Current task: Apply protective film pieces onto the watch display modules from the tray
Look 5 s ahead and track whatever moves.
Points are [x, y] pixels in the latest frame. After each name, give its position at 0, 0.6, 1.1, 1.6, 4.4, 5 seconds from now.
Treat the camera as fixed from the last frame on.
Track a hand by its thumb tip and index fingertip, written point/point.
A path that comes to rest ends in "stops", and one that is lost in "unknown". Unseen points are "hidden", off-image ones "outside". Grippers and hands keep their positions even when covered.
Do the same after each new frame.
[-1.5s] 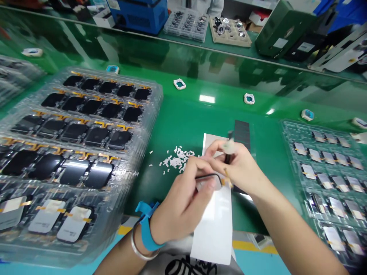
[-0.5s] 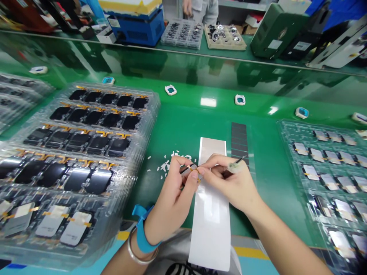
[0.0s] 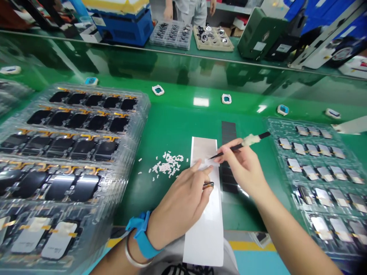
black tweezers with taped grip: [240, 146] [243, 148] [252, 184] [253, 186] hidden [206, 201]
watch display module with orange flex cable: [208, 185] [207, 183] [190, 178] [192, 178] outside outside
watch display module with orange flex cable: outside outside outside outside [90, 207] [180, 171]
small beige film piece: [206, 162] [205, 160] [193, 174] [195, 176] hidden hidden
left hand: [209, 188]/[213, 186] [209, 185]/[211, 186] [188, 166]/[191, 168] [189, 169]/[192, 172] [67, 209]/[84, 201] [186, 169]/[190, 168]
right hand: [223, 145]/[222, 150] [225, 147]/[228, 150] [225, 174]/[234, 178] [226, 176]/[235, 179] unknown

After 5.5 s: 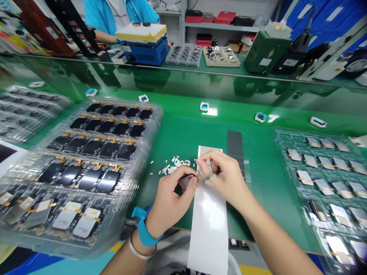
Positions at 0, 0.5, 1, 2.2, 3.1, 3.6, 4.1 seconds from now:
black tweezers with taped grip: [209, 172] [200, 160] [217, 158] [234, 158] [258, 185] [259, 188] [258, 189]
watch display module with orange flex cable: [188, 180] [203, 200] [184, 175] [211, 189] [202, 180] stops
small beige film piece: hidden hidden hidden [205, 168] [204, 178] stops
left hand: [195, 178]/[198, 181] [208, 205]/[210, 208] [187, 172]/[188, 173] [212, 192]/[214, 192] [200, 174]/[202, 178] stops
right hand: [199, 162]/[197, 167] [194, 162]/[188, 164] [191, 170]/[192, 176] [216, 158]/[222, 159] [236, 178]/[245, 181] [236, 181]/[244, 184] [235, 181]/[243, 184]

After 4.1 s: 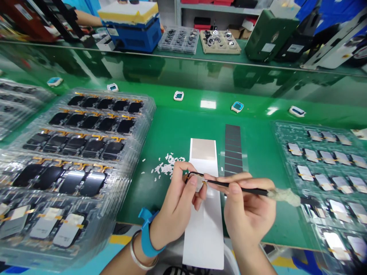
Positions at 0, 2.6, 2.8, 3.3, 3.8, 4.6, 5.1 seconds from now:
black tweezers with taped grip: [258, 192] hidden [222, 207] [199, 196] [201, 191] [202, 181] [207, 155]
watch display module with orange flex cable: [196, 181] [6, 170] stops
watch display module with orange flex cable: [26, 176] [119, 193] [182, 185] [183, 177] [180, 180] [158, 175] [173, 179]
left hand: [194, 174]/[198, 179] [124, 190]/[134, 187] [190, 183]/[194, 187] [189, 174]/[191, 174] [189, 174]/[192, 176] [160, 165]/[163, 167] [171, 169]/[170, 172]

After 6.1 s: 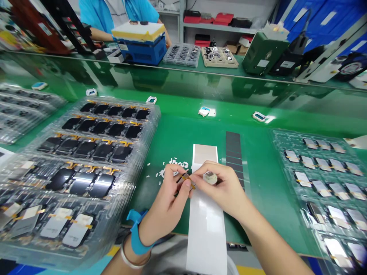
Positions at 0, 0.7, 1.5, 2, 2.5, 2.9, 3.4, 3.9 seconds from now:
black tweezers with taped grip: [211, 178] [246, 152] [246, 153] [242, 155] [251, 173] [260, 160] [252, 190] [253, 192]
watch display module with orange flex cable: [184, 180] [208, 192] [210, 192] [210, 192] [195, 183] [194, 184] stops
small beige film piece: hidden [212, 162] [212, 162] [209, 168] [202, 158] [211, 166] [195, 182] [195, 183]
left hand: [188, 179]/[185, 178] [208, 195]/[213, 196] [209, 195]/[213, 199] [208, 194]/[212, 198] [200, 178]/[195, 178] [197, 180]/[194, 180] [188, 178]/[194, 176] [191, 180]/[196, 180]
right hand: [191, 176]/[192, 182] [227, 154]/[233, 153] [229, 152]/[236, 152] [229, 152]/[235, 154] [223, 169]/[215, 167] [234, 161]/[245, 161] [223, 183]/[236, 184] [224, 185]/[238, 186]

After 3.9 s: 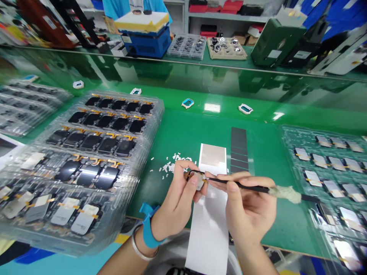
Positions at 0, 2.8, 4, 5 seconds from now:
black tweezers with taped grip: [261, 189] [254, 184] [212, 163] [227, 160]
watch display module with orange flex cable: [197, 180] [49, 165] stops
watch display module with orange flex cable: [68, 171] [121, 169] [179, 169] [186, 174]
left hand: [195, 175]/[199, 176] [102, 174]/[112, 178] [183, 165]/[184, 164] [190, 172]/[187, 172]
right hand: [229, 181]/[244, 184] [228, 183]/[224, 181] [199, 161]/[197, 165] [193, 170]/[194, 177]

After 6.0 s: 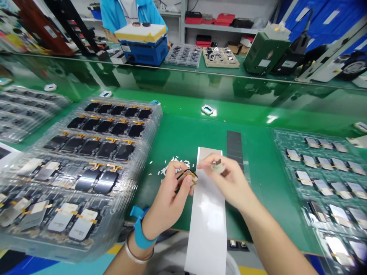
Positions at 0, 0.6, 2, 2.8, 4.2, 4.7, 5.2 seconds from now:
black tweezers with taped grip: [217, 166] [246, 161] [257, 190] [257, 189] hidden hidden [258, 168]
watch display module with orange flex cable: [187, 178] [216, 191] [199, 179] [200, 179] [36, 179] [57, 180] [40, 181]
watch display module with orange flex cable: [87, 180] [87, 180] [87, 180] [87, 180] [87, 180] [87, 180] [97, 178]
small beige film piece: hidden [212, 165] [202, 178] [202, 178] hidden hidden hidden
left hand: [189, 175]/[188, 176] [216, 194]/[221, 189] [196, 174]/[199, 175] [196, 174]/[198, 175] [66, 168]/[69, 170] [85, 169]/[77, 171] [100, 169]/[101, 179]
right hand: [202, 162]/[201, 172] [228, 158]/[235, 159] [229, 182]/[244, 185] [230, 180]/[244, 183] unknown

